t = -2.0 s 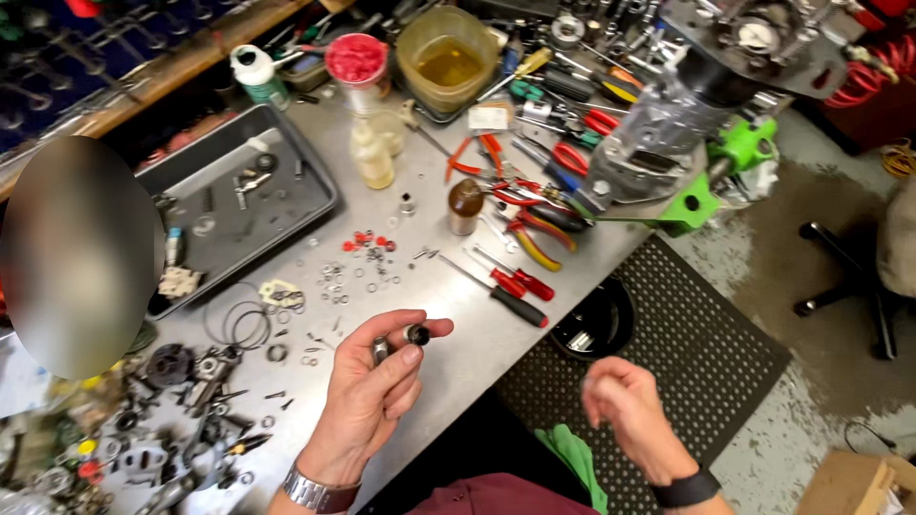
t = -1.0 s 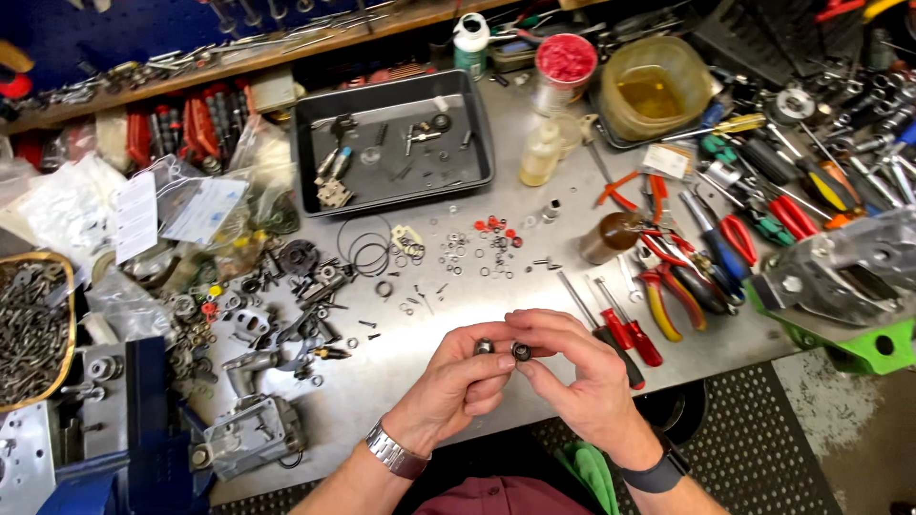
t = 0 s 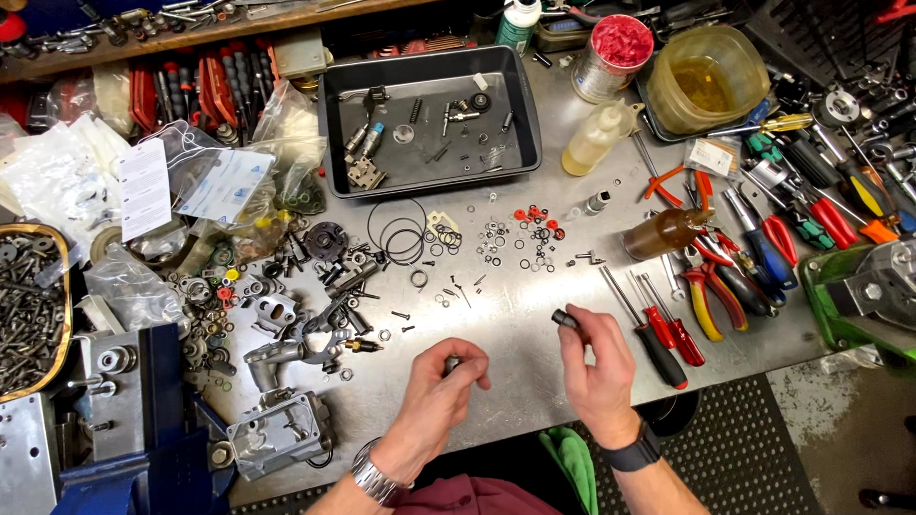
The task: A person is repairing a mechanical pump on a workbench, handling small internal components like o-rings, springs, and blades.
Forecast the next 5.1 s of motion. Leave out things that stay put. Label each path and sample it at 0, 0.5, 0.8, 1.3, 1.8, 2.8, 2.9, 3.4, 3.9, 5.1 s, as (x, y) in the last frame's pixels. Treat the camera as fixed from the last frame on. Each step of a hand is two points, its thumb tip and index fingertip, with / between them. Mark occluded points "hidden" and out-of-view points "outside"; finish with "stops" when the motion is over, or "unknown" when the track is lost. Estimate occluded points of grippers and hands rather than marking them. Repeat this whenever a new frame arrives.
small dark metal cap: (563, 318) (570, 293) (554, 309) (555, 314) (584, 279) (535, 193) stops
cylindrical metal fitting: (452, 366) (416, 353) (452, 351) hidden hidden hidden hidden (440, 286) (303, 385) (239, 385)
metal pump housing: (353, 275) (353, 275) (353, 275) (353, 275) (353, 275) (353, 275) (353, 275) (353, 275) (353, 275) (304, 288)
left hand: (489, 359)/(490, 365) (448, 349)/(449, 348) (479, 352)/(483, 346) (518, 328)/(522, 319) (519, 325)/(519, 323) (503, 206)/(518, 188) (501, 210)/(514, 191) (446, 295)/(452, 276) (319, 386)/(316, 365) (254, 388)/(258, 361)
right hand: (559, 328)/(559, 310) (571, 301)/(575, 286) (555, 318)/(555, 301) (554, 321)/(559, 306) (579, 286)/(583, 272) (601, 266)/(602, 239) (616, 292)/(616, 266) (521, 317)/(513, 300) (371, 294)/(362, 277) (300, 296)/(305, 289)

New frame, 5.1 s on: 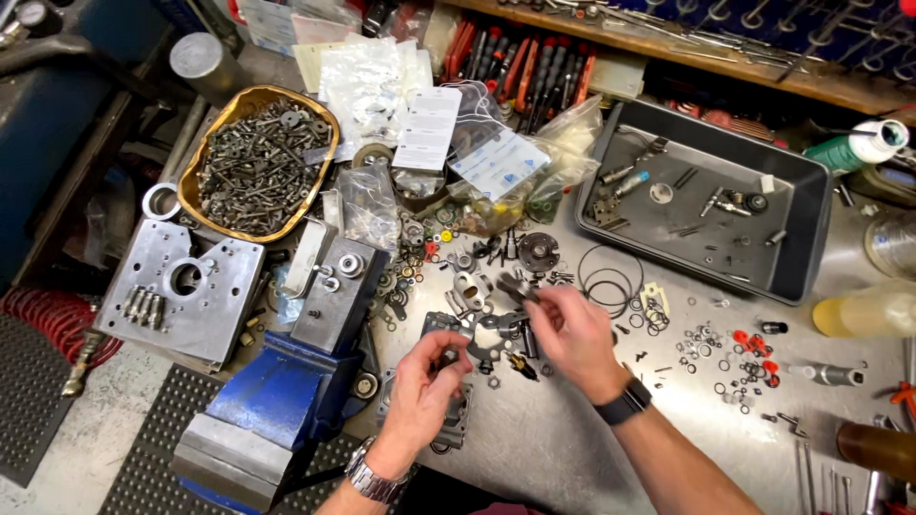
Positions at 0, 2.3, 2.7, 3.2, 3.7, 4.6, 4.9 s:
metal pump housing: (517, 290) outside outside outside outside outside outside
purple air blow gun with red coiled hose: hidden (569, 492) outside outside outside outside outside
left hand: (460, 368)/(472, 343) outside outside outside outside outside outside
right hand: (526, 303)/(529, 298) outside/(592, 490) outside outside outside outside outside

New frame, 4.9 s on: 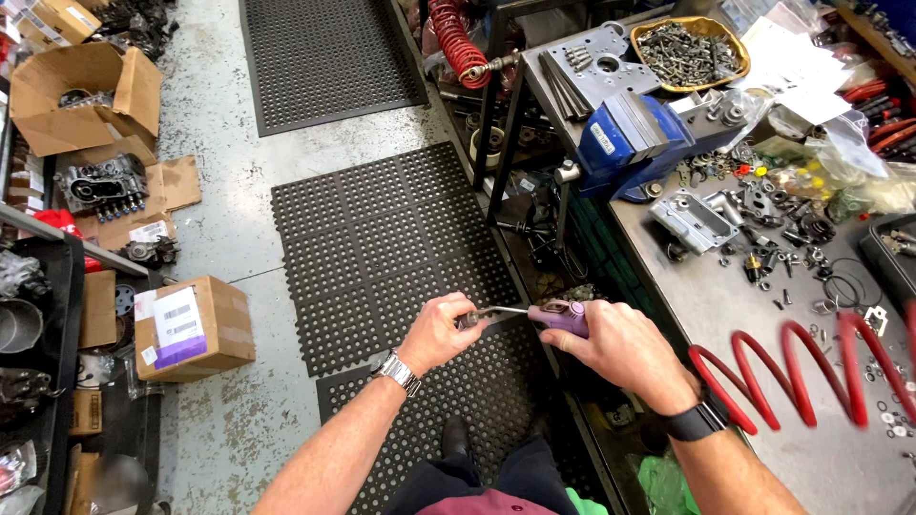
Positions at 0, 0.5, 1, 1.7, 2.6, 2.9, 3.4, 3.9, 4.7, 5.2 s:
purple air blow gun with red coiled hose: (560, 318) (552, 327) (549, 327) (532, 331) (567, 323) (572, 321) (543, 328) (543, 332) (549, 345) (531, 342)
left hand: (483, 325)/(471, 326) (489, 324)/(482, 318) (496, 320)/(483, 288) (488, 320)/(487, 287) (475, 324)/(486, 297) (474, 328)/(481, 302) (491, 337)/(486, 318) (482, 340)/(480, 334) (490, 354)/(465, 339) (494, 338)/(473, 331)
right hand: (542, 334)/(580, 342) (530, 345)/(564, 344) (536, 346)/(581, 348) (526, 345)/(568, 346) (551, 349)/(567, 339) (553, 334)/(590, 342) (529, 337)/(565, 344) (526, 345)/(557, 353) (539, 366)/(567, 367) (520, 360)/(560, 355)

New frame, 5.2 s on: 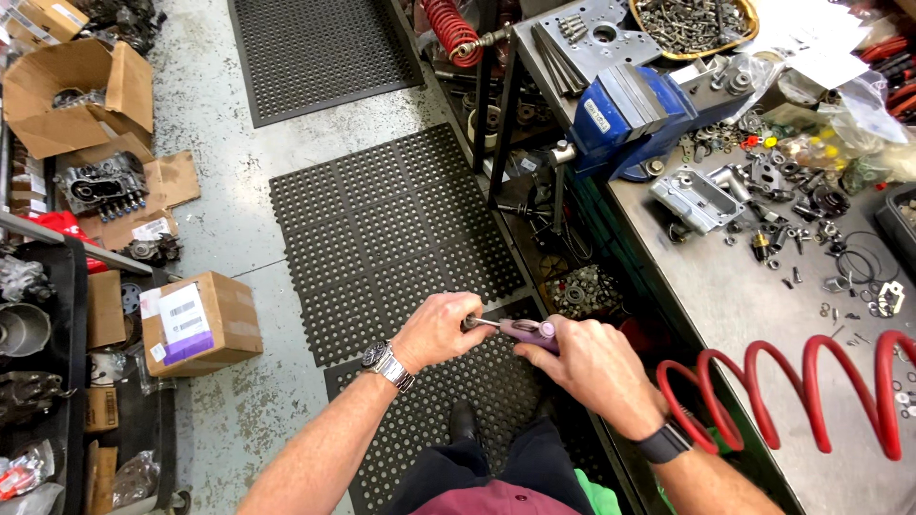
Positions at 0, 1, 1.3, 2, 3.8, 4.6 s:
metal pump housing: (468, 323) (459, 321) (453, 314) (465, 311) hidden (819, 285)
purple air blow gun with red coiled hose: (531, 333) (539, 336) (549, 339) (552, 335) outside outside
left hand: (493, 329)/(471, 324) (476, 323)/(465, 324) (478, 314)/(462, 318) (493, 307)/(472, 313) unknown
right hand: (519, 353)/(561, 346) (528, 360)/(573, 354) (540, 356)/(587, 354) (539, 352)/(591, 351) outside outside

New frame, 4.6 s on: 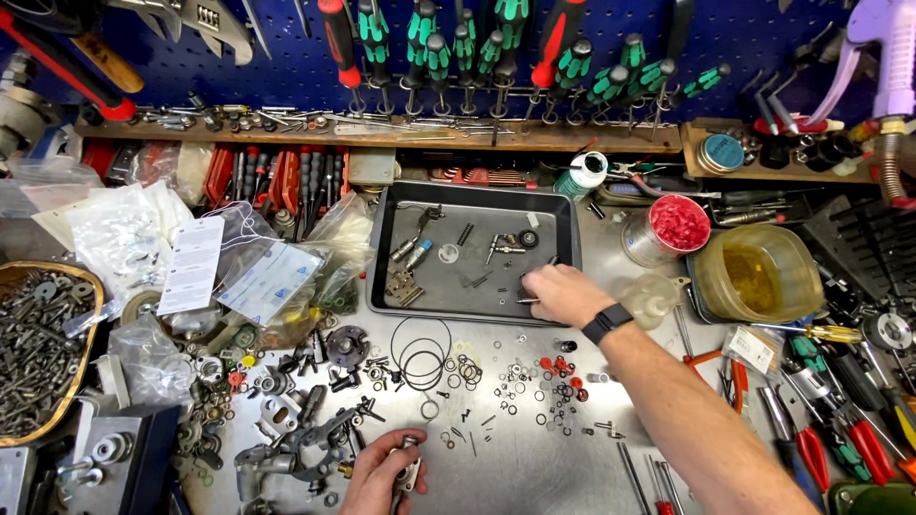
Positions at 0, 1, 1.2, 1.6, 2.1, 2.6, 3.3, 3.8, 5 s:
metal pump housing: (406, 469) (447, 427) (458, 415) (486, 461) outside outside outside outside outside
steel plunger pin: (528, 300) (769, 264) (688, 312) (565, 440) outside outside outside outside outside
right hand: (543, 304)/(543, 302) (766, 281)/(771, 275) (712, 324)/(704, 305) (590, 463)/(581, 437) outside outside outside outside outside

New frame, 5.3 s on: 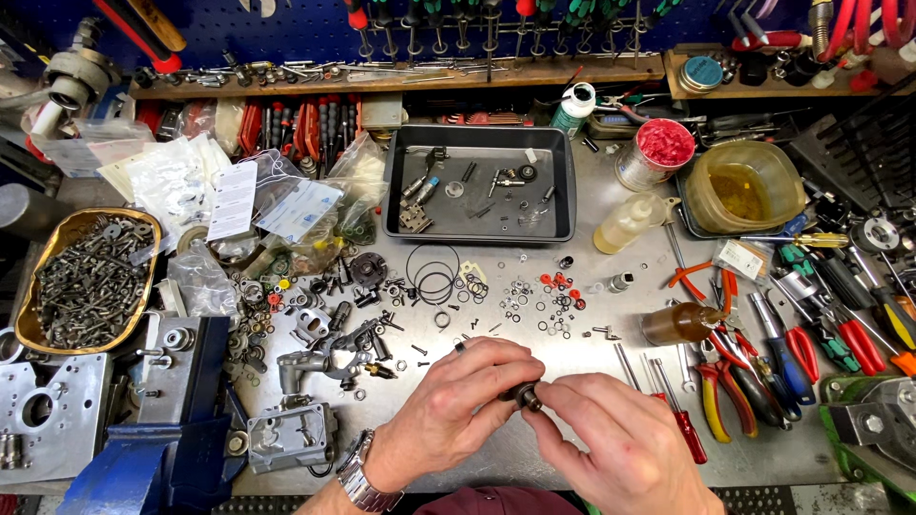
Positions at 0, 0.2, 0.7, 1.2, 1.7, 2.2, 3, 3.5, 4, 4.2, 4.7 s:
metal pump housing: (521, 393) (522, 389) (524, 392) (497, 347) (478, 327) (514, 291) (522, 383) (512, 397) (514, 405) (513, 408) (523, 404)
black threaded plug: (753, 69) (753, 69) (753, 69) (753, 69) (737, 74) (730, 153) (586, 386) (571, 405) (568, 408) (565, 404) (557, 393)
left hand: (517, 393)/(538, 370) (517, 399)/(538, 365) (530, 398)/(544, 387) (509, 349)/(518, 337) (501, 333)/(498, 316) (527, 306)/(530, 268) (543, 415)/(551, 364) (542, 435)/(549, 378) (547, 439)/(552, 390) (547, 433)/(553, 388) (544, 413)/(549, 381)
right hand: (530, 410)/(543, 397) (535, 410)/(547, 396) (539, 385)/(551, 385) (754, 99)/(751, 95) (726, 84)/(733, 74) (723, 160)/(730, 151) (581, 397)/(572, 371) (568, 421)/(570, 393) (570, 423)/(566, 389) (564, 417)/(561, 384) (557, 387)/(559, 401)

